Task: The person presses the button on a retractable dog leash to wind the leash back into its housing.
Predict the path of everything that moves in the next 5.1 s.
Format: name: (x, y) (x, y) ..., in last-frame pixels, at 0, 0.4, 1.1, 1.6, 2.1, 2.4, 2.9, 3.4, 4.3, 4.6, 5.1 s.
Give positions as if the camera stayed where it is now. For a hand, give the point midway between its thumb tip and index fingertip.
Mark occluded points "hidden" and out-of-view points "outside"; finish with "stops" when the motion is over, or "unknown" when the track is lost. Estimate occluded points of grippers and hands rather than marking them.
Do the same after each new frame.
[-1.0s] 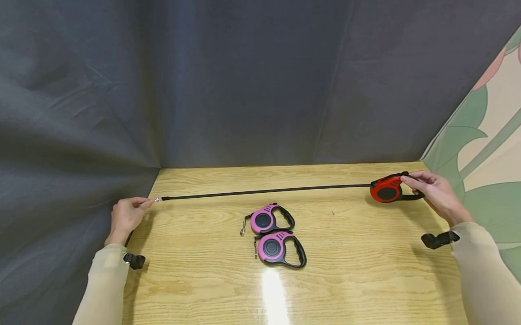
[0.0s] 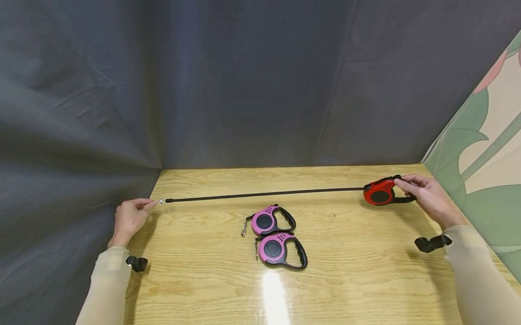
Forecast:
red retractable dog leash: (383, 191) (379, 191) (373, 190) (368, 188) (364, 189) (361, 189) (356, 189) (352, 189) (349, 190) (348, 189) hidden
left hand: (159, 203) (160, 202) (163, 202) (165, 201) (166, 201) (167, 201) (168, 201) (169, 201) (173, 201) (174, 201) unknown
right hand: (402, 183) (398, 182) (390, 180) (385, 178) (382, 179) (379, 180) (373, 179) (370, 179) (366, 180) (365, 180) unknown

